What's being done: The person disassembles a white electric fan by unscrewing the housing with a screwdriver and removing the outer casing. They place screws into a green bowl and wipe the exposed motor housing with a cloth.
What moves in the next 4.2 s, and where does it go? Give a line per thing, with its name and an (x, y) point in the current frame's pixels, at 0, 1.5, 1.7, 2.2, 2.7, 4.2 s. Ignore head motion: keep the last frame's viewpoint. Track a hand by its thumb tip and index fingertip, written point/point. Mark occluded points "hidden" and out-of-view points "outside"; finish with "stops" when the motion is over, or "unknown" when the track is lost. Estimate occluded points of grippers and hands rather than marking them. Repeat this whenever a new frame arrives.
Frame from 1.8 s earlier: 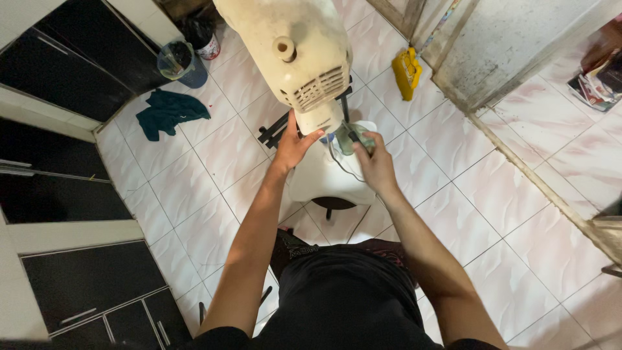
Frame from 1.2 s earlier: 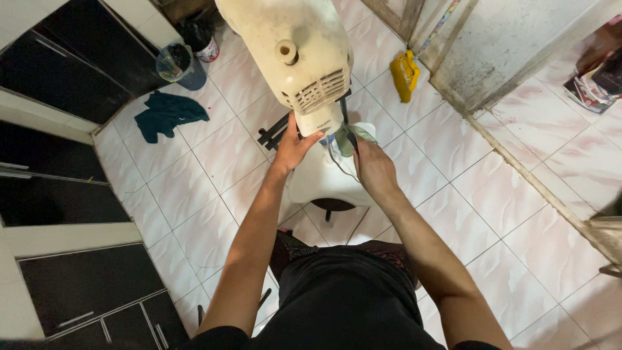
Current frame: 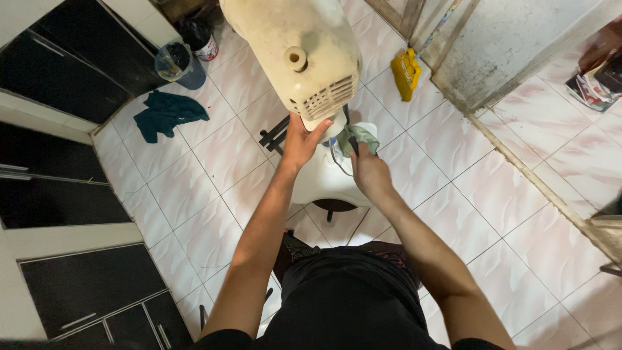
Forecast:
left hand: (329, 120)/(310, 99) (326, 121)/(311, 99) (326, 122)/(313, 103) (326, 121)/(315, 105) (328, 124)/(313, 106) (332, 126)/(318, 109)
right hand: (352, 151)/(360, 145) (360, 147)/(347, 151) (353, 153)/(354, 140) (358, 148)/(350, 145) (356, 153)/(357, 142) (358, 134)/(352, 149)

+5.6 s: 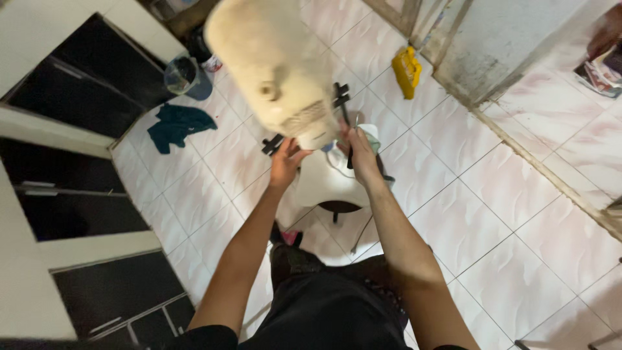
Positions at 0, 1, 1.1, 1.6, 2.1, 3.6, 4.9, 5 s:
black-handled screwdriver: (350, 146) outside outside outside outside (405, 329) (373, 145) (371, 144)
white electric fan body: (289, 97) (486, 237) (486, 237) (486, 237) (486, 237) (486, 237) (259, 105) (259, 104)
left hand: (310, 152)/(299, 128) outside outside outside outside (332, 325)/(333, 315) (275, 134)/(269, 131) (274, 131)/(268, 128)
right hand: (354, 129)/(344, 126) outside outside outside outside (416, 345)/(403, 329) (382, 152)/(369, 145) (378, 152)/(365, 144)

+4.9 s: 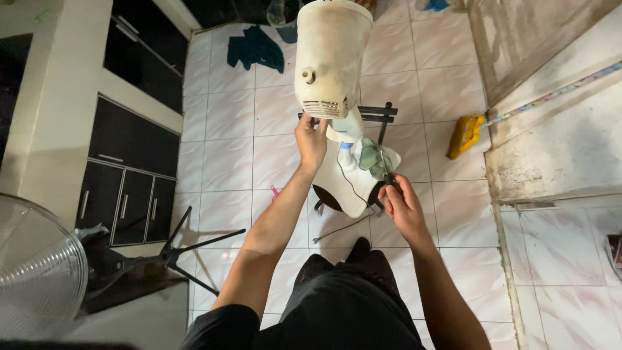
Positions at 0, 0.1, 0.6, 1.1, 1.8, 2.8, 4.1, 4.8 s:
black-handled screwdriver: (389, 178) (388, 176) (377, 170) (312, 135) (303, 134) (296, 134) (276, 130) (294, 144)
white electric fan body: (332, 87) (333, 86) (329, 85) (344, 87) (352, 88) (355, 100) (371, 122) (367, 120)
left hand: (327, 115)/(324, 110) (328, 113)/(326, 107) (322, 110)/(321, 97) (311, 107)/(317, 82) (312, 106)/(317, 88) (301, 112)/(308, 94) (300, 119)/(309, 98) (296, 119)/(305, 98)
right hand: (390, 188)/(386, 176) (388, 186)/(384, 173) (378, 179)/(373, 171) (309, 146)/(319, 132) (301, 141)/(310, 129) (291, 138)/(290, 140) (269, 142)/(280, 134) (288, 152)/(295, 152)

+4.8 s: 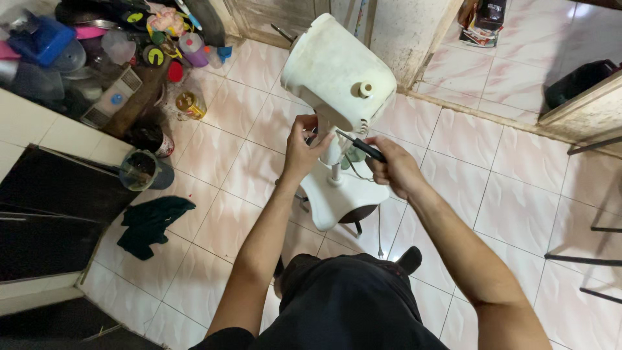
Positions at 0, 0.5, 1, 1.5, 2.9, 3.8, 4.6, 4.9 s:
right hand: (367, 152)/(367, 149) (364, 156)/(364, 150) (363, 153)/(362, 149) (366, 147)/(361, 152) (369, 156)/(361, 141) (370, 157)/(362, 141) (361, 144)/(357, 145) (357, 163)/(359, 150)

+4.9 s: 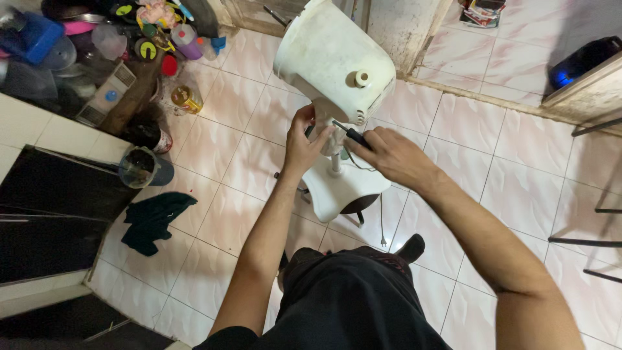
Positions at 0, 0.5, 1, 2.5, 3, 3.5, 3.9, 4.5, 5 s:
black-handled screwdriver: (354, 134) (354, 133) (353, 135) (361, 143) (353, 134) (350, 134) (351, 135) (387, 157) (385, 163)
left hand: (332, 127)/(315, 105) (332, 127)/(315, 102) (332, 128)/(316, 106) (332, 125)/(314, 102) (330, 126)/(318, 106) (330, 125)/(317, 106) (331, 127)/(318, 107) (318, 137)/(336, 126) (323, 132)/(327, 129)
right hand: (357, 152)/(358, 139) (362, 140)/(363, 137) (354, 137)/(353, 145) (364, 153)/(363, 142) (357, 144)/(360, 125) (349, 138)/(354, 139) (357, 136)/(356, 152) (394, 157)/(384, 169) (389, 161)/(379, 171)

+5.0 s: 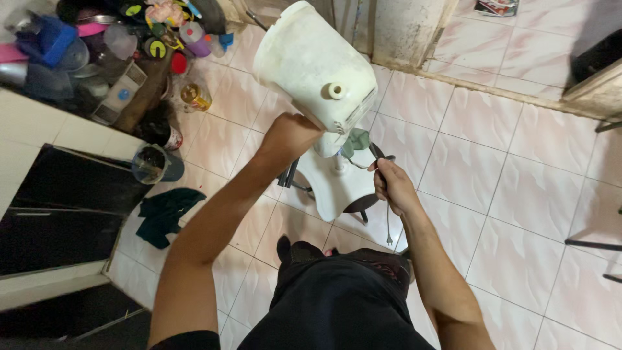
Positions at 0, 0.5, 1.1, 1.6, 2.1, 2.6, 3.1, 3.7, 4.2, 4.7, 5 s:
black-handled screwdriver: (378, 162) (346, 118) (351, 111) (558, 162) outside outside outside outside outside (555, 216) (447, 179)
white electric fan body: (319, 89) (309, 85) (305, 97) (515, 155) stops
small metal screw: hidden hidden hidden hidden hidden hidden hidden hidden outside (497, 205) (424, 167)
left hand: (313, 131)/(317, 129) (345, 136)/(316, 117) (305, 135)/(311, 136) (432, 193)/(432, 190) outside outside outside outside outside (491, 211)/(490, 203) (418, 171)/(421, 165)
right hand: (382, 160)/(372, 170) (350, 120)/(337, 123) (359, 119)/(340, 119) (566, 169)/(550, 173) outside outside outside outside outside (565, 219)/(550, 208) (460, 186)/(449, 177)

